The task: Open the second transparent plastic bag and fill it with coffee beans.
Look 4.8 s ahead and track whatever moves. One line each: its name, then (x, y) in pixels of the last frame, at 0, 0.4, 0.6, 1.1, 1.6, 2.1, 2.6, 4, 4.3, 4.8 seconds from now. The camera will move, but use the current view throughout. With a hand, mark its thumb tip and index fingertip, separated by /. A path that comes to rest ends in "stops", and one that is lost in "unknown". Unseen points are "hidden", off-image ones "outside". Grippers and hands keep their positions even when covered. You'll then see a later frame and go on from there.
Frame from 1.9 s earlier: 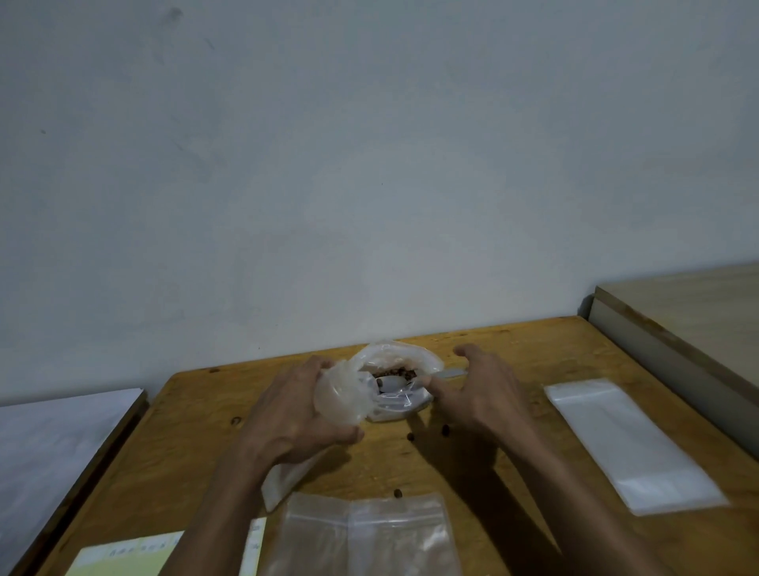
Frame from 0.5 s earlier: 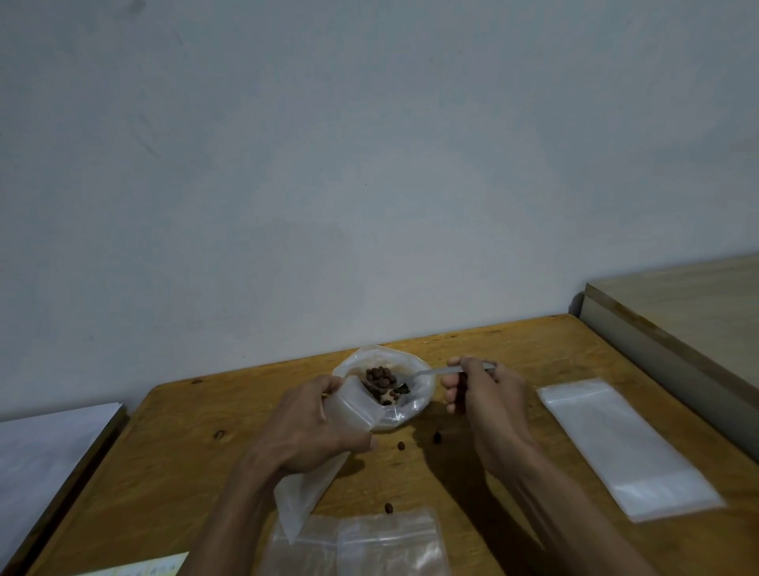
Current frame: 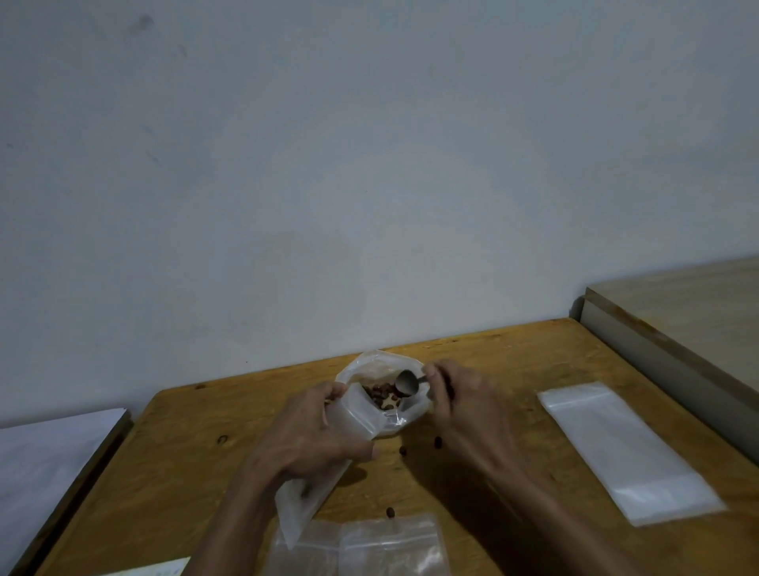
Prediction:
metal spoon: (421, 380) (416, 396) (424, 375) (408, 360) (406, 405) (429, 375) (419, 357) hidden hidden (426, 399)
transparent zip pouch: (323, 466) (321, 467) (319, 468) (319, 459) (320, 461) (321, 464) (319, 447) (370, 423) (363, 432) (317, 566)
left hand: (376, 451)/(351, 383) (379, 450)/(351, 377) (376, 448)/(349, 379) (372, 439)/(341, 371) (371, 441)/(342, 370) (374, 448)/(342, 378) (365, 428)/(323, 361) (348, 369)/(353, 372) (345, 373)/(348, 377) (294, 478)/(282, 480)
right hand: (428, 367)/(416, 376) (440, 381)/(422, 390) (457, 358)/(440, 365) (434, 343)/(419, 352) (423, 394)/(404, 399) (459, 362)/(442, 365) (452, 344)/(436, 352) (362, 367)/(364, 370) (374, 374)/(373, 376) (334, 479)/(343, 472)

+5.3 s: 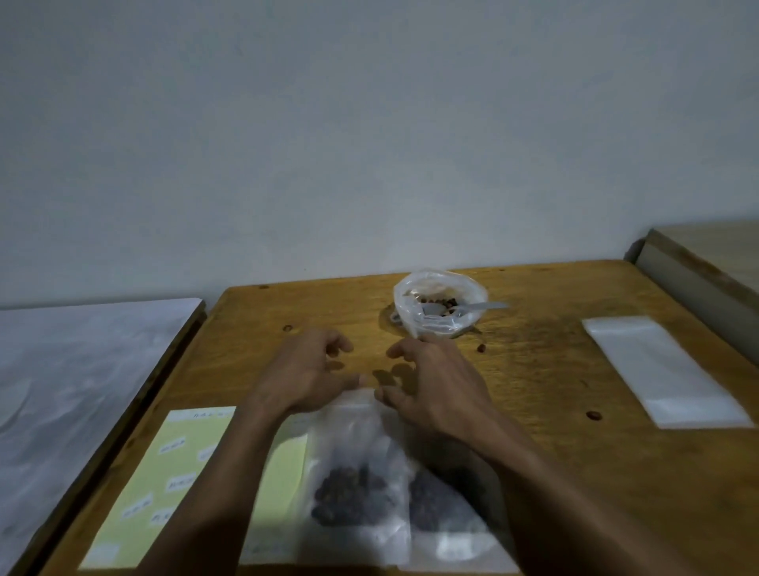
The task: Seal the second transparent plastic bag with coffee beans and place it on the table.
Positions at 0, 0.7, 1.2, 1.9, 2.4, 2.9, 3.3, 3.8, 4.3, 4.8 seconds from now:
transparent zip pouch: (662, 372) (647, 370) (664, 355) (662, 346) (535, 312) (418, 289) (433, 296) (429, 307) (422, 302) (418, 303)
left hand: (368, 376)/(355, 345) (618, 342)/(586, 331) (621, 319)/(593, 306) (615, 315)/(602, 312) (534, 258)/(525, 256) (417, 244)/(412, 270) (439, 254)/(432, 283) (434, 279)/(420, 307) (468, 359)/(436, 237) (460, 352)/(441, 255)
right hand: (375, 390)/(389, 345) (635, 354)/(677, 354) (688, 319)/(692, 328) (681, 301)/(679, 303) (576, 259)/(569, 258) (421, 268)/(416, 268) (440, 271)/(426, 287) (462, 268)/(462, 268) (450, 297)/(432, 281) (425, 319)/(421, 291)

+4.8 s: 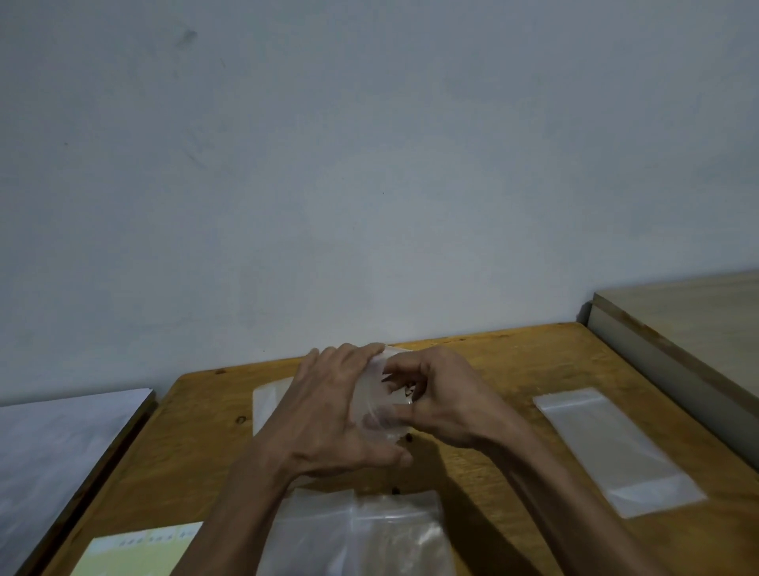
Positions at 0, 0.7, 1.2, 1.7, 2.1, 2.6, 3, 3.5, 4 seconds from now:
metal spoon: hidden (429, 381) (403, 360) (423, 367) (428, 385) (441, 380) (423, 372) (429, 408) (443, 387)
transparent zip pouch: (359, 404) (327, 438) (319, 449) (323, 459) (330, 457) (335, 451) (341, 450) stops
left hand: (407, 454)/(387, 344) (382, 432)/(362, 368) (375, 435)/(356, 396) (381, 444)/(362, 409) (391, 439)/(367, 396) (392, 434)/(361, 378) (400, 432)/(365, 380) (404, 425)/(378, 386) (394, 435)/(360, 379)
right hand: (370, 418)/(365, 387) (433, 379)/(446, 374) (410, 337)/(412, 349) (430, 358)/(430, 353) (439, 376)/(428, 382) (460, 365)/(452, 370) (432, 350)/(425, 364) (440, 389)/(428, 411) (461, 370)/(450, 379)

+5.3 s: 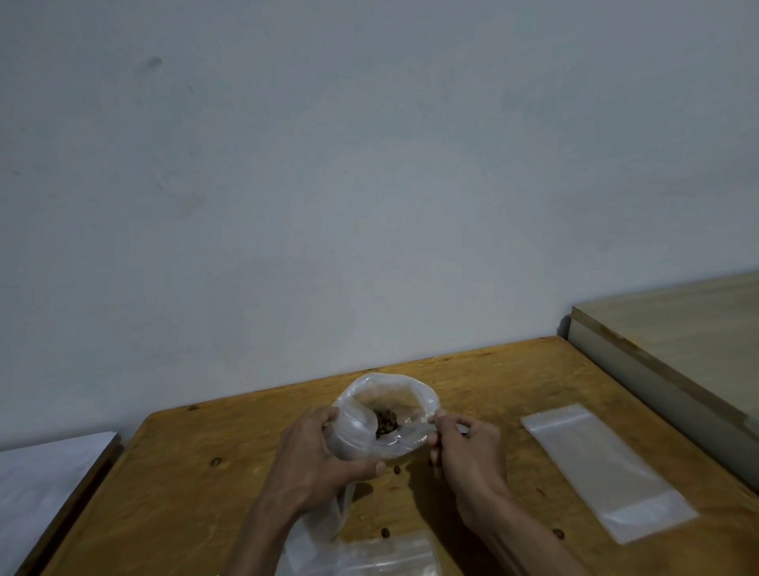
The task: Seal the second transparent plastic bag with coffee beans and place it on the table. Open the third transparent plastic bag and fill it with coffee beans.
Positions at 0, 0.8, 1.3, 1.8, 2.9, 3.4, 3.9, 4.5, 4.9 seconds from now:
metal spoon: (422, 428) (415, 400) hidden hidden hidden (416, 418) stops
transparent zip pouch: (326, 499) (318, 493) (328, 439) (343, 415) (360, 471) outside outside stops
transparent zip pouch: (606, 472) (606, 472) (606, 472) (606, 472) (606, 472) (606, 472) (606, 472) (588, 466) (586, 419)
left hand: (385, 470)/(343, 407) (379, 456)/(336, 405) (374, 405)/(316, 360) (299, 361)/(310, 366) (327, 397)/(330, 412) (391, 570)/(357, 517) (446, 478)/(421, 444) (567, 445)/(530, 420) (543, 369)/(533, 373)
right hand: (440, 411)/(428, 423) (433, 385)/(422, 396) (364, 381)/(370, 374) (375, 351)/(376, 355) (382, 414)/(383, 413) outside/(419, 524) (451, 494)/(462, 445) (559, 450)/(603, 437) (595, 387)/(599, 381)

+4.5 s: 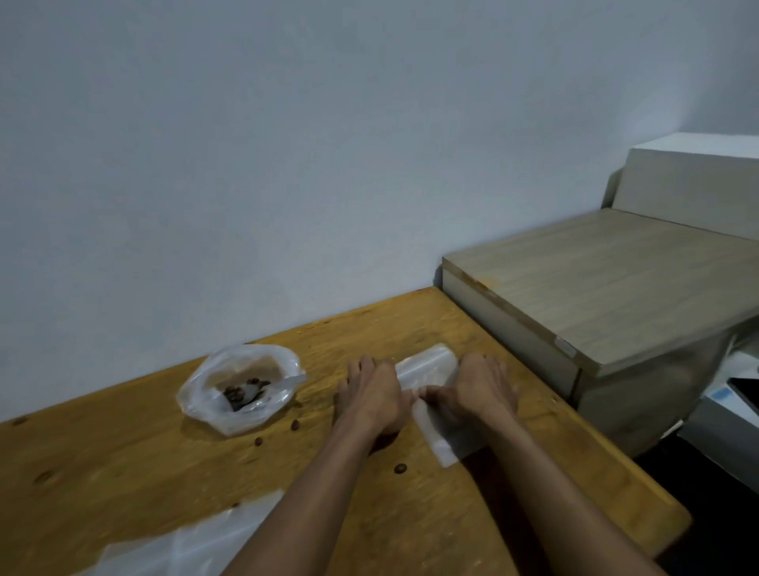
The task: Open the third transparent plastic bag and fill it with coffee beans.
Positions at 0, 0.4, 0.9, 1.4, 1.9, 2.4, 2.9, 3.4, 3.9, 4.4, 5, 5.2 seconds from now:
transparent zip pouch: (439, 401) (419, 361) (170, 418) (70, 432) (91, 415) (115, 409) (136, 404) (95, 410) (125, 435) (116, 479) (146, 485) (138, 489)
left hand: (421, 386)/(394, 368) (385, 320)/(382, 325) (174, 345)/(145, 365) (98, 369)/(128, 392) (122, 363)/(144, 386) (139, 364)/(141, 399) (144, 406)/(98, 451) (171, 440)/(136, 346) (195, 469)/(178, 352) (189, 472)/(160, 393) (228, 448)/(200, 384) (218, 447)/(197, 379)
right hand: (412, 392)/(453, 373) (427, 330)/(432, 324) (214, 354)/(218, 364) (103, 397)/(112, 389) (125, 386)/(123, 384) (147, 384)/(141, 397) (193, 366)/(190, 379) (181, 392)/(154, 384) (138, 464)/(144, 417) (277, 378)/(299, 345) (271, 363)/(266, 373) (271, 387)/(268, 382)

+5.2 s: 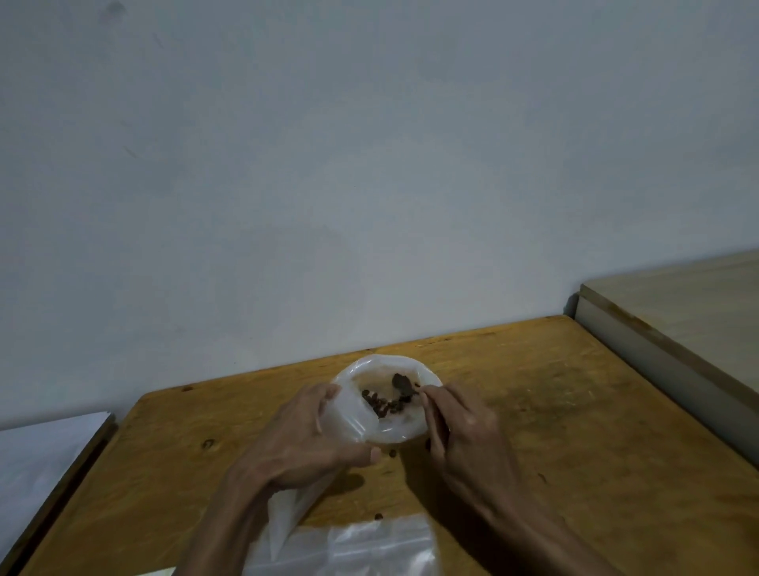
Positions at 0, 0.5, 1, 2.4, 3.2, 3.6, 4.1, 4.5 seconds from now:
metal spoon: (414, 391) (424, 400) (415, 413) (423, 367) (404, 387) (401, 393) (393, 400) (414, 413)
transparent zip pouch: (311, 481) (316, 482) (315, 484) (319, 482) (320, 500) (321, 499) (321, 499) (331, 488)
left hand: (379, 456)/(345, 381) (389, 451)/(350, 380) (389, 454)/(345, 382) (389, 445)/(337, 381) (395, 470)/(350, 396) (391, 465)/(345, 394) (389, 467)/(341, 390) (398, 468)/(353, 382)
right hand: (423, 403)/(416, 397) (442, 404)/(431, 408) (437, 404)/(421, 412) (439, 374)/(433, 378) (415, 421)/(406, 408) (412, 404)/(405, 399) (408, 410)/(401, 405) (439, 407)/(427, 433)

